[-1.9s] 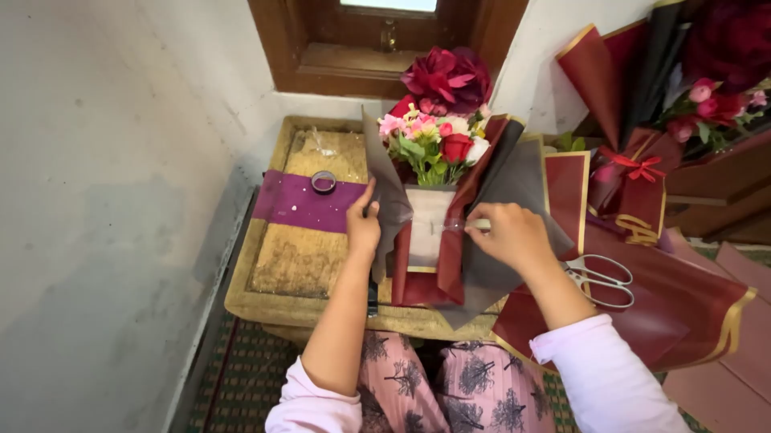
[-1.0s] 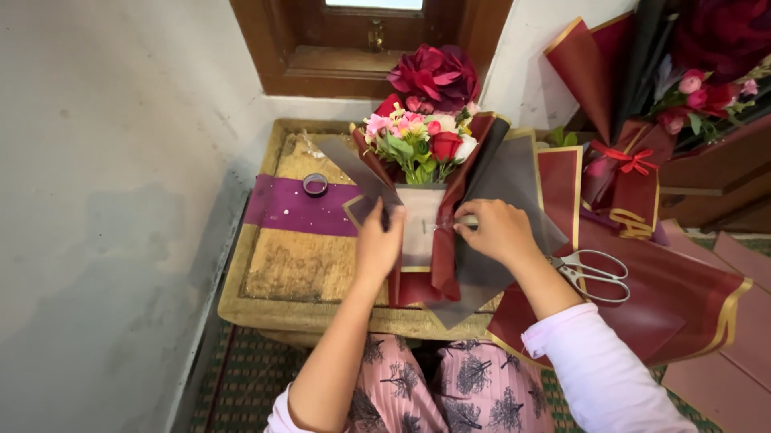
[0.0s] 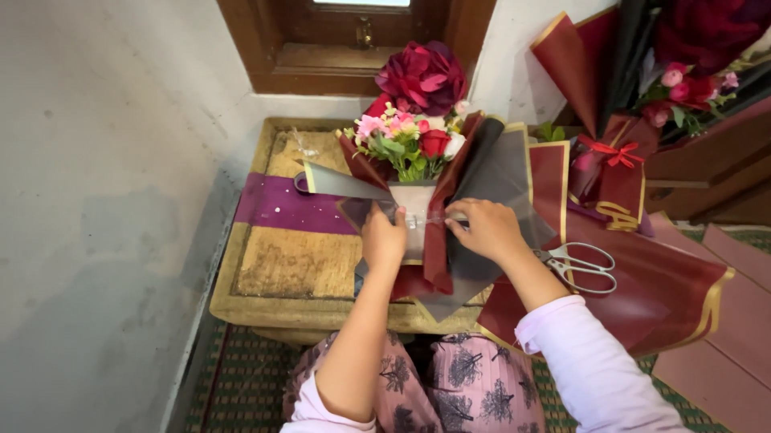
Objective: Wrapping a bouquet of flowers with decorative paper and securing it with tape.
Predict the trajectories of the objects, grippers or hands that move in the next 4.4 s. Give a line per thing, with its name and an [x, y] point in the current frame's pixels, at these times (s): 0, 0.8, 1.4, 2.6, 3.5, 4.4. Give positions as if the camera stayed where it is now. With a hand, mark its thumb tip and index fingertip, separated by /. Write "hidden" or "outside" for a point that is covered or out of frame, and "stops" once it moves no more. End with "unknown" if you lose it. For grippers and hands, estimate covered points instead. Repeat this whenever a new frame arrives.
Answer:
flower bouquet in maroon, black and grey paper: [414, 168] [413, 172] [412, 173] [412, 172] [400, 166] [399, 162]
silver scissors: [569, 265] [540, 256] [571, 264] [479, 272] [458, 273] [478, 269]
left hand: [403, 210]/[379, 205] [428, 225]/[371, 204] [427, 226]/[370, 201] [426, 230]/[373, 203] [419, 215]/[367, 197] [419, 212]/[369, 192]
right hand: [454, 224]/[450, 215] [555, 268]/[555, 260] [602, 282]/[599, 272] [473, 237]/[473, 293] [460, 253]/[452, 289] [474, 262]/[476, 287]

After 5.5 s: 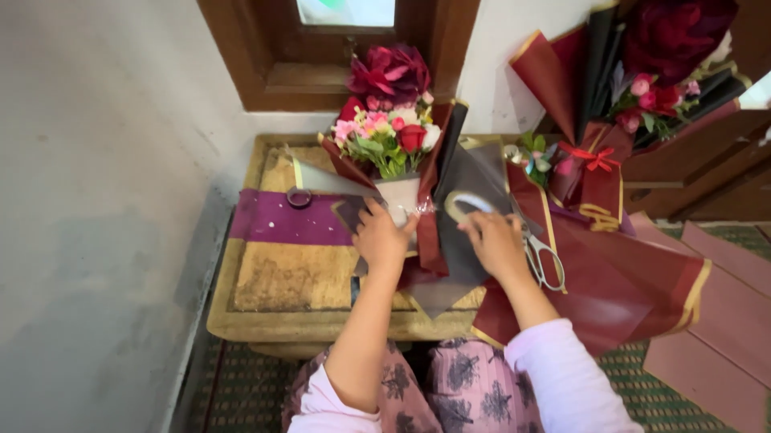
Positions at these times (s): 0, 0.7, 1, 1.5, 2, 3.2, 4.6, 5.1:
flower bouquet in maroon, black and grey paper: [396, 171] [399, 176] [406, 180] [449, 177] [449, 177] [449, 177] [449, 177] [418, 178]
roll of clear tape: [469, 208] [463, 213] [463, 213] [460, 199] [499, 185] [524, 184] [458, 135] [324, 242]
silver scissors: [536, 250] [530, 249] [545, 271] [551, 305] [504, 277] [502, 270] [543, 260] [543, 260]
left hand: [416, 219]/[367, 201] [421, 222]/[371, 203] [424, 223]/[372, 203] [465, 220]/[458, 218] [492, 200]/[491, 188] [508, 195]/[514, 190] [436, 176]/[445, 150] [307, 286]/[317, 266]
right hand: [464, 227]/[468, 222] [531, 275]/[547, 268] [548, 288]/[558, 287] [572, 321]/[562, 327] [503, 299]/[510, 298] [510, 275]/[512, 280] [491, 227]/[500, 210] [461, 210]/[462, 220]

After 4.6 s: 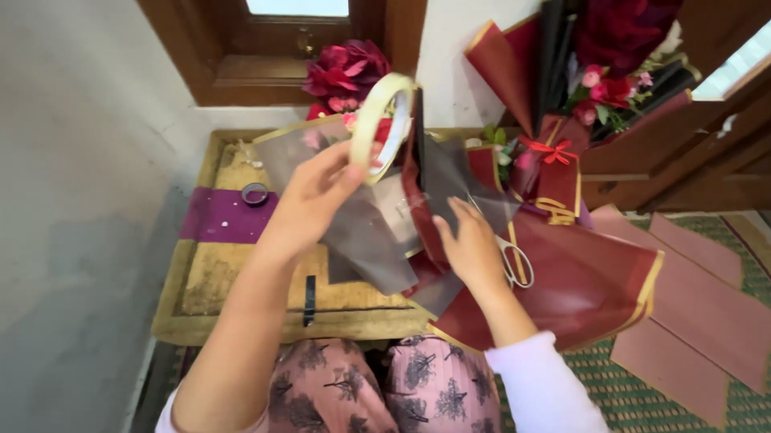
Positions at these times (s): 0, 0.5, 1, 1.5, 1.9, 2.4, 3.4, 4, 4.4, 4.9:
flower bouquet in maroon, black and grey paper: [379, 178] [360, 173] [349, 173] [393, 148] [372, 149] [352, 160] [323, 210] stops
roll of clear tape: [383, 127] [262, 243] [224, 284] [220, 302] [240, 296] [258, 306] [337, 214] [396, 80] [385, 99] [384, 108]
left hand: [364, 170]/[374, 143] [244, 289]/[257, 268] [205, 328]/[221, 308] [199, 349]/[220, 324] [223, 348]/[240, 324] [240, 355]/[259, 335] [313, 259]/[333, 246] [405, 119]/[397, 102] [389, 136]/[379, 122] [384, 143]/[384, 134]
right hand: [439, 220]/[450, 202] [414, 204]/[420, 214] [400, 204]/[401, 216] [437, 200]/[474, 179] [440, 209]/[464, 173] [415, 222]/[434, 195] [421, 197]/[450, 195] [414, 165]/[422, 152] [369, 131]/[375, 131] [436, 227]/[446, 191]

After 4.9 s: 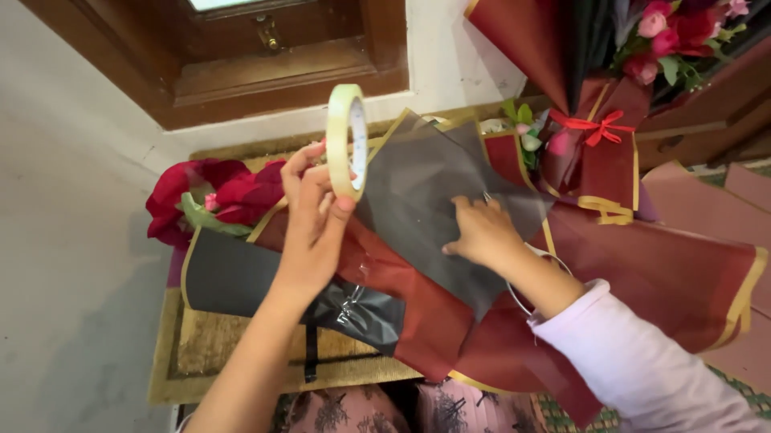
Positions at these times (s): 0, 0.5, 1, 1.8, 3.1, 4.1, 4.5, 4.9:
flower bouquet in maroon, black and grey paper: [301, 259] [301, 260] [297, 272] [289, 275] [307, 260] [343, 240] [326, 259] [311, 274]
roll of clear tape: [347, 144] [337, 206] [320, 203] [345, 268] [316, 279] [286, 355] [294, 351] [294, 351]
left hand: [354, 193]/[355, 175] [331, 265]/[341, 243] [311, 256]/[321, 229] [341, 320]/[336, 276] [315, 328]/[311, 288] [267, 342]/[281, 334] [286, 276]/[288, 264] [306, 390]/[301, 297]
right hand: [450, 248]/[459, 201] [418, 278]/[409, 262] [387, 301]/[378, 286] [394, 299]/[395, 302] [381, 309]/[389, 282] [415, 305]/[422, 272] [411, 312]/[412, 287] [404, 323]/[419, 303]

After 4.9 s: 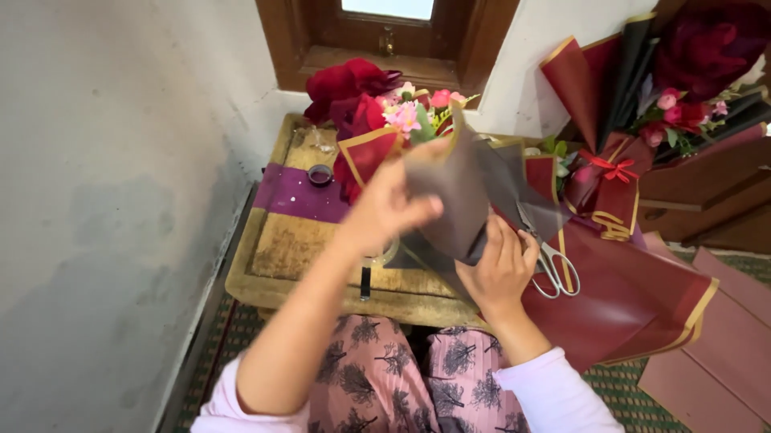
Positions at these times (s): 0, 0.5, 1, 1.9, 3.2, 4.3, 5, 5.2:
flower bouquet in maroon, black and grey paper: [422, 174] [432, 180] [438, 189] [434, 180] [394, 199] [390, 208] stops
roll of clear tape: [378, 247] [378, 247] [378, 247] [378, 247] [372, 246] [449, 173] [465, 181] [466, 184]
left hand: [453, 202]/[455, 155] [409, 161]/[437, 91] [441, 214]/[459, 155] [408, 176]/[373, 157] [369, 267]/[371, 255] [456, 236]/[457, 184] [453, 230]/[473, 196] [448, 232]/[475, 191]
right hand: [466, 235]/[489, 214] [467, 245]/[485, 211] [475, 236]/[478, 203] [465, 242]/[494, 206] [466, 213]/[465, 205] [460, 235]/[509, 182] [486, 180]/[479, 155] [493, 187]/[490, 163]

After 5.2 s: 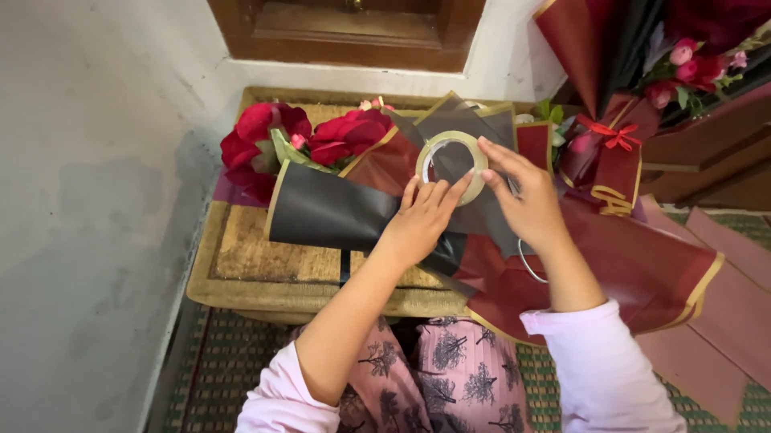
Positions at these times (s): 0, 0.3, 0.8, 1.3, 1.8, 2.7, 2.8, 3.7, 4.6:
roll of clear tape: [452, 167] [452, 180] [460, 193] [465, 196] [464, 198] [465, 198] [465, 196] [487, 198] [475, 194]
left hand: [434, 218]/[463, 173] [430, 224]/[460, 189] [453, 212]/[471, 204] [459, 211]/[477, 208] [461, 211]/[477, 210] [463, 210]/[481, 209] [463, 208]/[482, 207] [466, 225]/[493, 227] [465, 229]/[500, 232]
right hand: [483, 172]/[479, 144] [473, 203]/[484, 174] [484, 234]/[477, 180] [497, 173]/[487, 159] [472, 168]/[469, 163] [482, 147]/[472, 145] [477, 199]/[473, 174] [508, 182]/[494, 176] [495, 189]/[493, 176]

